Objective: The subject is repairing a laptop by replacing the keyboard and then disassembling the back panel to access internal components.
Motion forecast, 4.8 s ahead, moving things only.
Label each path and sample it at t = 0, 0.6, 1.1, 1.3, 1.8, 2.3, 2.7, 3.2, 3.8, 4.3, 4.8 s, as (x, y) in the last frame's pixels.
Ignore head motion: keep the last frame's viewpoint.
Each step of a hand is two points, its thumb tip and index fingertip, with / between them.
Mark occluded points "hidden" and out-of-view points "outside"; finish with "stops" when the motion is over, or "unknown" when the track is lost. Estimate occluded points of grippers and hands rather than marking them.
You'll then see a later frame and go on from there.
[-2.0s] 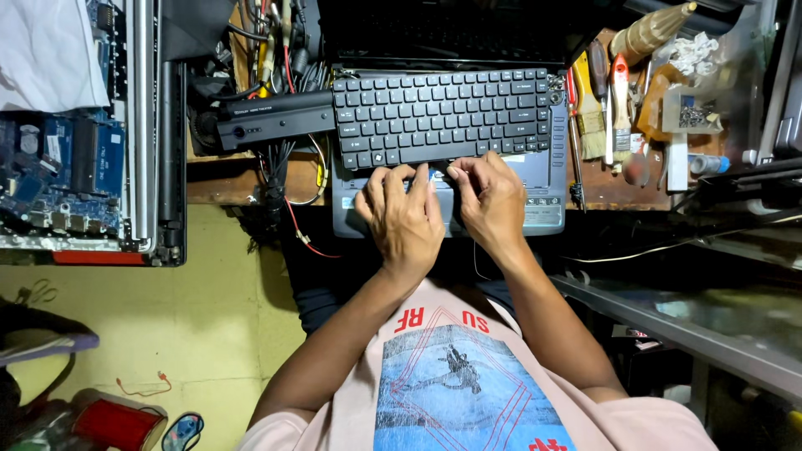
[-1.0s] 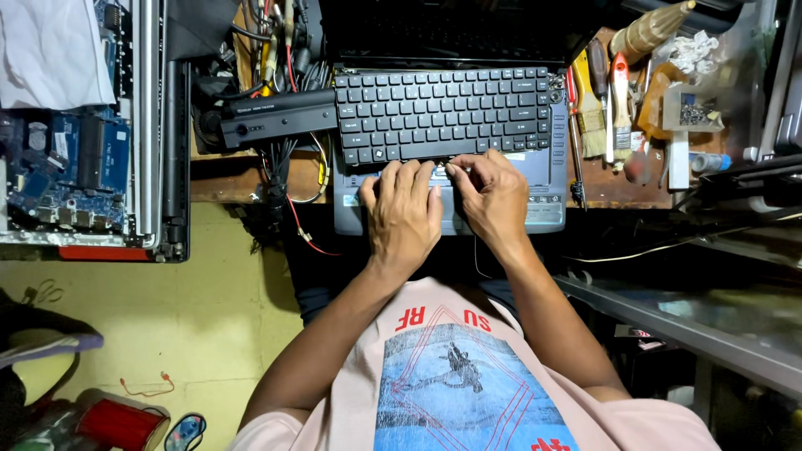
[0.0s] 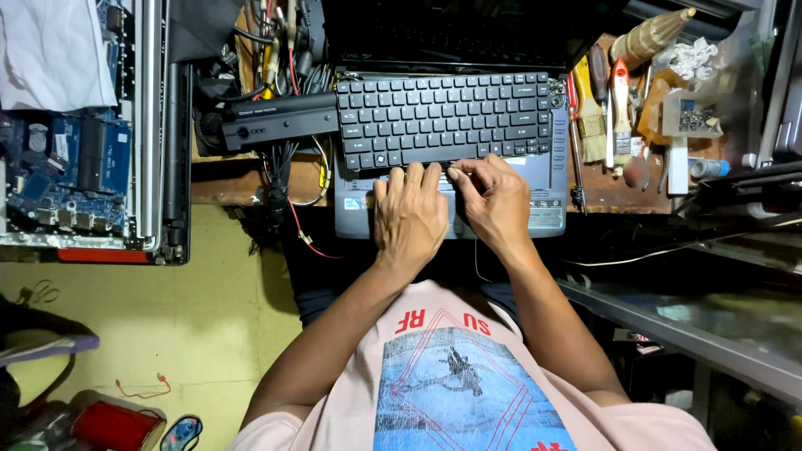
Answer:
black laptop keyboard: (445, 120) (445, 120) (445, 120) (445, 120) (439, 125) (439, 142) (439, 147) (453, 144) stops
long dark power-button cover strip: (282, 121) (282, 121) (282, 121) (282, 121) (282, 121) (330, 75) (342, 79) (346, 61) (348, 77) stops
left hand: (434, 190)/(437, 172) (435, 192)/(436, 173) (433, 192)/(435, 172) (415, 195)/(426, 174) (326, 133)/(314, 115) (312, 110)/(293, 57) (355, 95)/(317, 44) (349, 79)/(297, 34) (382, 119)/(358, 106) (432, 152)/(396, 124) (459, 160)/(415, 121)
right hand: (454, 172)/(453, 169) (467, 174)/(462, 174) (463, 176)/(462, 175) (494, 158)/(491, 152) (492, 145)/(552, 93) (487, 140)/(536, 76) (485, 153)/(531, 73) (521, 147)/(564, 108) (521, 142)/(548, 106) (515, 154)/(530, 125) (489, 155)/(517, 116)

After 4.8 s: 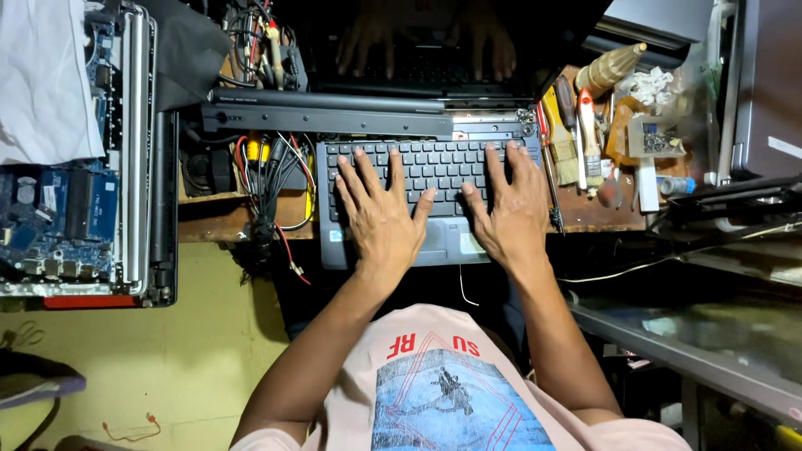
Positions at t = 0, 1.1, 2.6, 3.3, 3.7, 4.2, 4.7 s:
long dark power-button cover strip: (328, 116) (328, 116) (427, 123) stops
left hand: (437, 190)/(394, 154) (420, 186)/(408, 151) (326, 176)/(308, 141) (330, 171)/(317, 138) (335, 162)/(317, 136) (368, 169)/(349, 144) (453, 181)/(440, 144)
right hand: (465, 184)/(490, 145) (439, 163)/(464, 130) (538, 114)/(542, 95) (523, 125)/(537, 105) (527, 123)/(539, 113) (525, 122)/(538, 117) (489, 159)/(495, 133)

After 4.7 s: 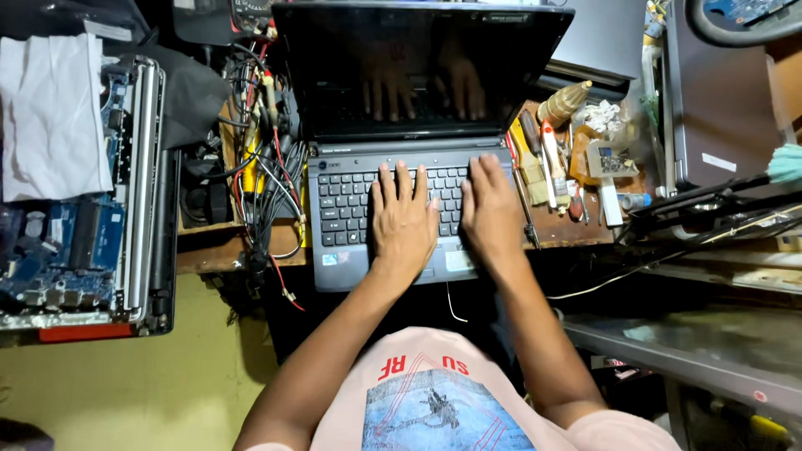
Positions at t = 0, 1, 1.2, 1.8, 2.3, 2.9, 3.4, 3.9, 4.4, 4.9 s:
left hand: (435, 203)/(422, 170) (476, 198)/(470, 162) (469, 200)/(469, 163) (460, 201)/(464, 165) (456, 206)/(458, 150) (357, 186)/(321, 166) (338, 204)/(318, 174) (342, 211)/(318, 172) (340, 197)/(317, 172) (458, 183)/(458, 147)
right hand: (467, 182)/(471, 159) (490, 178)/(498, 153) (480, 181)/(484, 158) (476, 180)/(477, 163) (469, 173)/(478, 146) (437, 184)/(441, 149) (336, 194)/(327, 169) (334, 171)/(327, 155) (422, 166)/(428, 142) (475, 158)/(475, 142)

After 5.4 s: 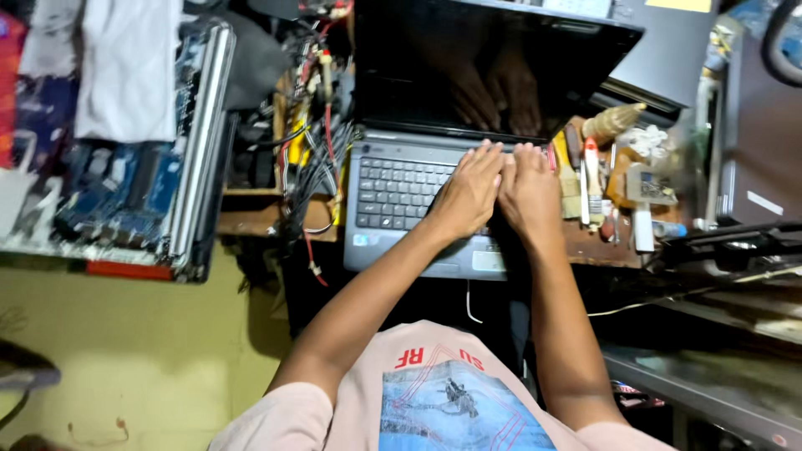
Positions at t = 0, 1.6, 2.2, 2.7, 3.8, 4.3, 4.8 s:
dark blue Acer laptop: (454, 153) (453, 168) (457, 207) (451, 212) (468, 199) (473, 166) (471, 164)
left hand: (497, 181)/(506, 156) (351, 144)/(346, 160) (349, 139)/(343, 167) (371, 153)/(351, 160) (358, 200)/(341, 137) (364, 154)/(360, 120) (373, 143)/(370, 133)

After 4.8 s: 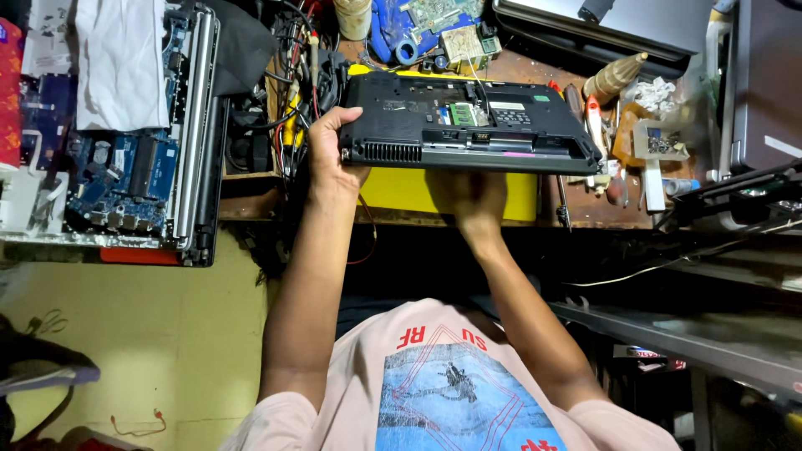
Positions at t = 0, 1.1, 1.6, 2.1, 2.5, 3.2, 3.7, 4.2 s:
dark blue Acer laptop: (466, 123) (453, 145) stops
red-handled screwdriver: (566, 156) (566, 156) (566, 156) (566, 156) (566, 156) (635, 138) (588, 176) (586, 178)
left hand: (364, 109)/(362, 101) (360, 150)/(343, 122) (369, 147)/(346, 119) (360, 150)/(344, 120) (358, 152)/(344, 124) (463, 175)/(470, 155) (506, 198)/(506, 177) (500, 190)/(505, 181)
right hand: (470, 179)/(477, 176) (554, 157)/(584, 135) (473, 224)/(514, 165) (493, 217)/(525, 174) (566, 178)/(573, 182) (582, 171)/(580, 168) (535, 184)/(536, 180) (529, 185)/(530, 183)

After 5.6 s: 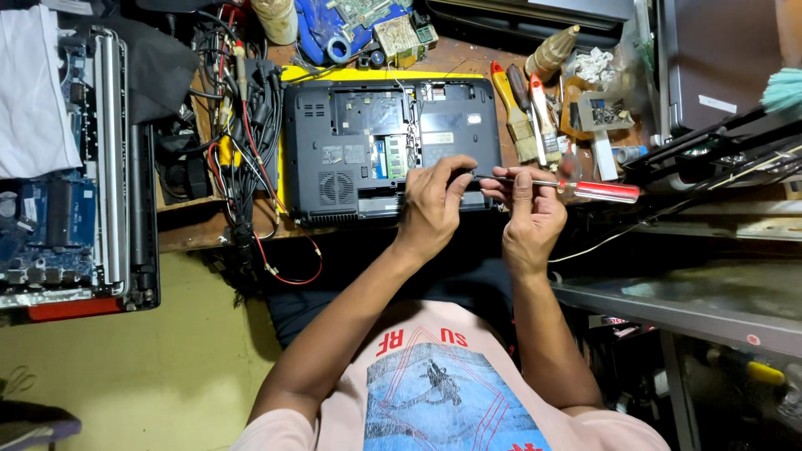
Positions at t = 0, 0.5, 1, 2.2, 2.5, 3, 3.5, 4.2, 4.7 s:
red-handled screwdriver: (555, 185) (554, 183) (562, 185) (594, 206) (600, 205) (597, 176) (578, 173) (557, 173) (568, 166)
left hand: (466, 172)/(471, 162) (464, 177)/(471, 165) (476, 173)/(480, 170) (466, 156)/(475, 162) (475, 156)/(480, 161) (488, 190)/(481, 154) (481, 191)/(480, 155) (517, 199)/(519, 190) (515, 192)/(533, 192)
right hand: (526, 173)/(511, 172) (529, 172)/(515, 172) (531, 172)/(518, 173) (566, 189)/(550, 186) (568, 189)/(553, 188) (553, 175)/(544, 188) (526, 185)/(533, 190) (525, 185)/(524, 189) (557, 172)/(571, 124)

